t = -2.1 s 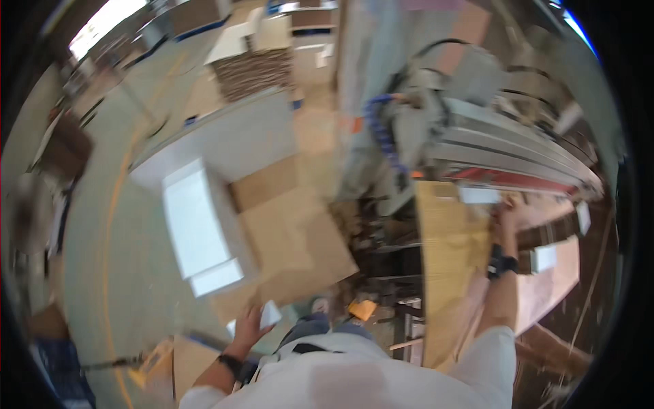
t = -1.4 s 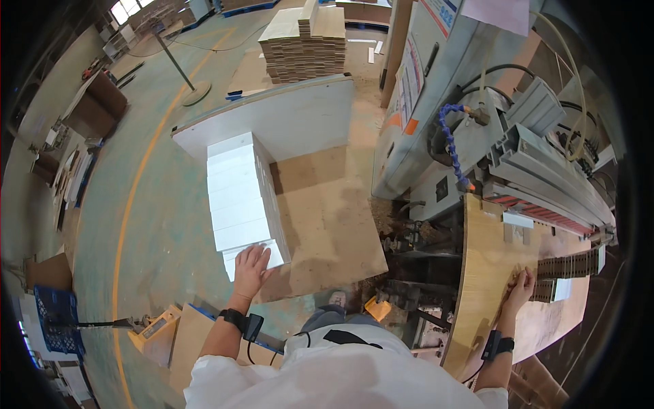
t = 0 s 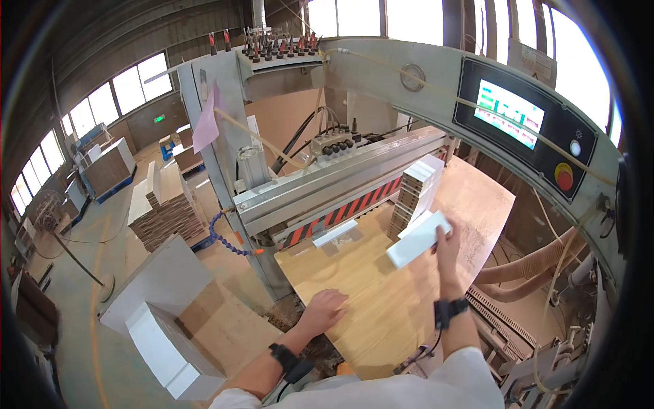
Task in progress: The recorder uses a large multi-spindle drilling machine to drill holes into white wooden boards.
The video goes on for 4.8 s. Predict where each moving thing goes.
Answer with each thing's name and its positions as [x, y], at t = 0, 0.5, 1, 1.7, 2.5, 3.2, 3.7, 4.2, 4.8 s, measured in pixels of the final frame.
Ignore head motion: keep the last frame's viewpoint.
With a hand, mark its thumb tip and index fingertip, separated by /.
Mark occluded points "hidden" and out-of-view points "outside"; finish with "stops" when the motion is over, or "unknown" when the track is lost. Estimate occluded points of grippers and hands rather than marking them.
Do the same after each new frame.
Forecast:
small white wooden board: [335, 233] [335, 233] [337, 234] [342, 244] [222, 393] [186, 385] hidden hidden hidden
small white wooden board: [419, 240] [379, 266] [396, 269] [394, 258] [355, 226] [337, 233] stops
small white wooden board: hidden [422, 227] [422, 227] [422, 227] [422, 227] [422, 227] [422, 227] [419, 233] [379, 263]
left hand: [345, 310]/[344, 298] [352, 303]/[352, 294] [356, 246]/[354, 242] [360, 254]/[360, 234] [244, 396]/[231, 381] [201, 388]/[188, 374] [258, 352]/[249, 338] [350, 308]/[350, 297] [353, 307]/[351, 298]
right hand: [439, 228]/[445, 220] [387, 266]/[389, 250] [410, 267]/[417, 249] [416, 245]/[419, 233] [374, 218]/[376, 215] [372, 244]/[375, 240] [417, 229]/[418, 226] [438, 226]/[439, 228] [405, 248]/[405, 240]

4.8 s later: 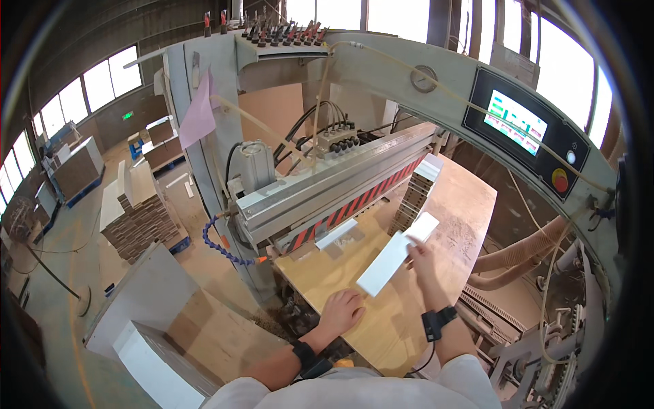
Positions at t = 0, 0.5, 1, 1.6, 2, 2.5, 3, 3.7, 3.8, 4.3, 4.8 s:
small white wooden board: [336, 234] [336, 234] [333, 238] [339, 230] [325, 245] [278, 319] [239, 330] [194, 330] [184, 329] [182, 333] [164, 331]
small white wooden board: [385, 263] [376, 278] [372, 283] [376, 284] [362, 239] [343, 230] [344, 230] [338, 236] stops
left hand: [364, 309]/[361, 300] [359, 305]/[358, 299] [364, 238]/[364, 232] [371, 236]/[377, 229] [352, 250]/[346, 233] [285, 333]/[272, 311] [248, 336]/[232, 323] [205, 327]/[192, 318] [193, 325]/[182, 317] [187, 327]/[182, 323] [180, 320]/[180, 321]
right hand: [409, 246]/[407, 238] [398, 263]/[392, 260] [394, 267]/[391, 264] [394, 267]/[389, 264] [384, 231]/[378, 228] [363, 220]/[365, 217] [366, 222]/[369, 214] [395, 246]/[395, 244] [393, 243]/[391, 244] [390, 243]/[385, 248] [374, 250]/[370, 258]

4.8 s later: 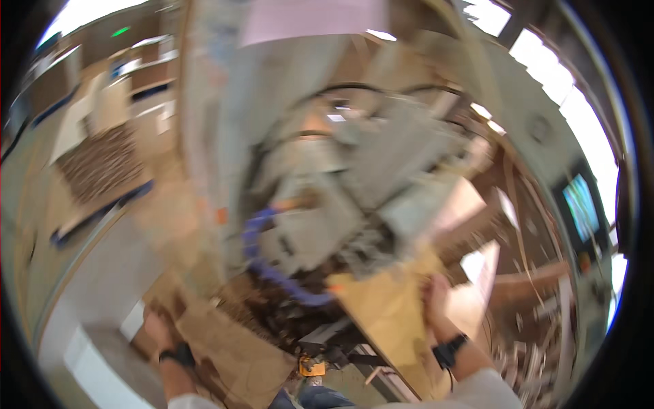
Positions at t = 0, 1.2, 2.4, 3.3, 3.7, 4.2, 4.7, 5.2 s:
small white wooden board: [136, 319] hidden [152, 309] [152, 309] [152, 309] hidden hidden hidden
small white wooden board: [412, 253] [412, 253] [406, 249] [260, 357] [195, 327] [153, 312] [150, 310] [152, 304]
small white wooden board: [474, 265] [472, 268] [455, 335] [415, 248] stops
left hand: [159, 307]/[157, 307] [406, 322]/[408, 309] [429, 253]/[429, 246] [269, 364]/[253, 342] [213, 322]/[198, 305] [167, 304]/[161, 297] [168, 310]/[161, 297] [282, 321]/[275, 317]
right hand: [436, 276]/[429, 283] [481, 264]/[482, 262] [456, 314]/[454, 307] [420, 237]/[422, 230] [440, 249]/[443, 239] [443, 283]/[446, 271] [438, 289]/[442, 279] [435, 291]/[428, 293]

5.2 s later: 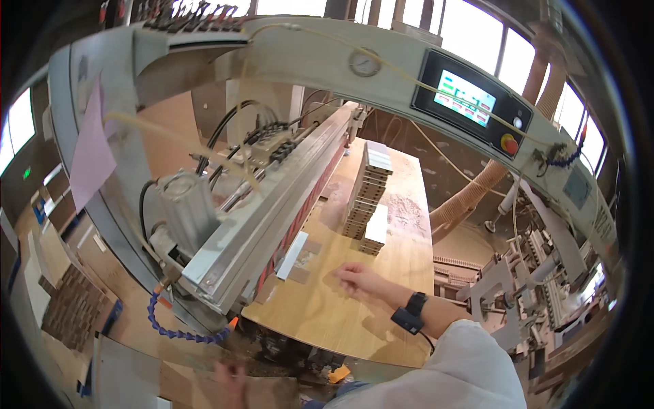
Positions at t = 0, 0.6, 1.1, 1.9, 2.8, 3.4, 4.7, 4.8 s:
small white wooden board: [292, 256] [292, 256] [292, 256] [272, 260] [276, 380] outside hidden hidden
small white wooden board: [377, 224] [373, 226] [370, 291] [364, 292] [298, 242] [294, 256] stops
left hand: [242, 367]/[234, 368] [333, 312]/[325, 300] [332, 310]/[326, 300] [303, 245]/[298, 241] [294, 385]/[272, 368] [194, 404]/[174, 397] [274, 363]/[265, 369] [292, 357]/[283, 363]
right hand: [339, 273]/[336, 278] [377, 216]/[381, 210] [378, 269]/[376, 262] [368, 274]/[367, 269] [309, 226]/[309, 221] [335, 241]/[337, 229] [383, 238]/[380, 244] [397, 224]/[395, 227]

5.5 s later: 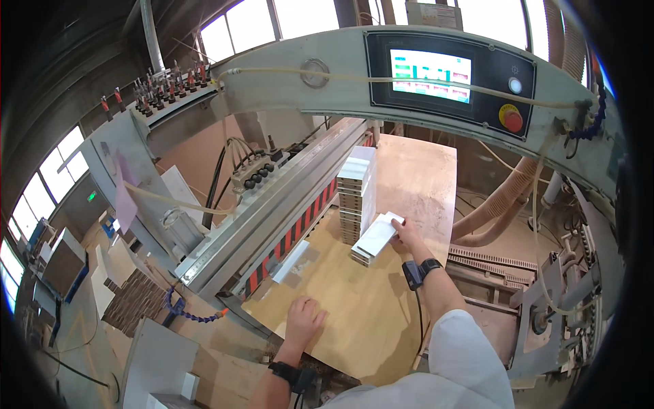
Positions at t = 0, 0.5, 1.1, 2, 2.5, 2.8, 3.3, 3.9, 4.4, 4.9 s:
small white wooden board: [291, 262] [291, 262] [291, 257] [223, 370] [193, 379] stops
small white wooden board: [379, 234] [392, 294] [382, 285] [309, 250] [294, 259] stops
small white wooden board: hidden [376, 236] [376, 236] [376, 236] [376, 236] [376, 236] [376, 236] [376, 236] [374, 254] [369, 289]
left hand: [326, 313]/[318, 304] [326, 272]/[322, 266] [325, 249]/[324, 242] [250, 377]/[230, 364] [213, 376]/[198, 368] [203, 381]/[196, 375] [199, 378]/[195, 376] [284, 341]/[278, 336] [322, 320]/[315, 309] [322, 319]/[315, 311]
right hand: [395, 219]/[398, 222] [411, 270]/[407, 272] [406, 270]/[406, 263] [321, 235]/[324, 229] [338, 247]/[340, 236] [358, 271]/[357, 269] [341, 280]/[340, 280] [398, 223]/[411, 217] [395, 245]/[403, 238] [388, 272]/[390, 262]

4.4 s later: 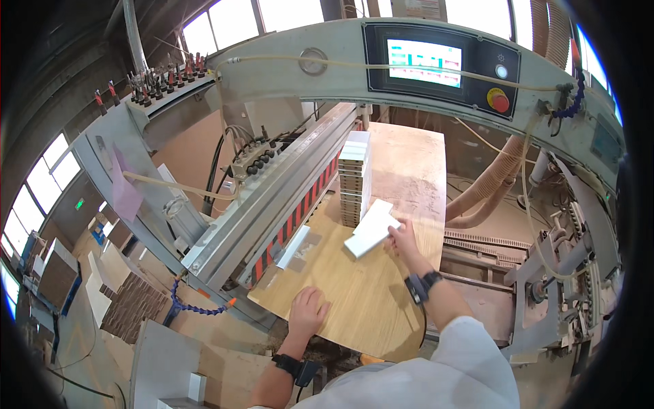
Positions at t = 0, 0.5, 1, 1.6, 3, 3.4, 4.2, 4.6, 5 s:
small white wooden board: [293, 246] [293, 246] [296, 247] [297, 251] [190, 386] [206, 377] [193, 383] stops
small white wooden board: [372, 235] [371, 268] [372, 271] [371, 268] [294, 247] stops
small white wooden board: [375, 213] [375, 213] [375, 213] [375, 213] [375, 213] [375, 213] [375, 213] [375, 228] [379, 256]
left hand: [327, 305]/[320, 294] [327, 304]/[320, 296] [325, 246]/[323, 243] [328, 247]/[325, 233] [202, 382]/[195, 376] [204, 381]/[204, 383] [284, 324]/[279, 319] [327, 302]/[323, 294] [326, 302]/[321, 294]
right hand: [390, 226]/[397, 220] [387, 252]/[387, 243] [388, 255]/[389, 245] [388, 252]/[388, 246] [346, 244]/[346, 238] [349, 257]/[348, 255] [391, 205]/[403, 199] [387, 222]/[396, 215] [392, 240]/[395, 232]

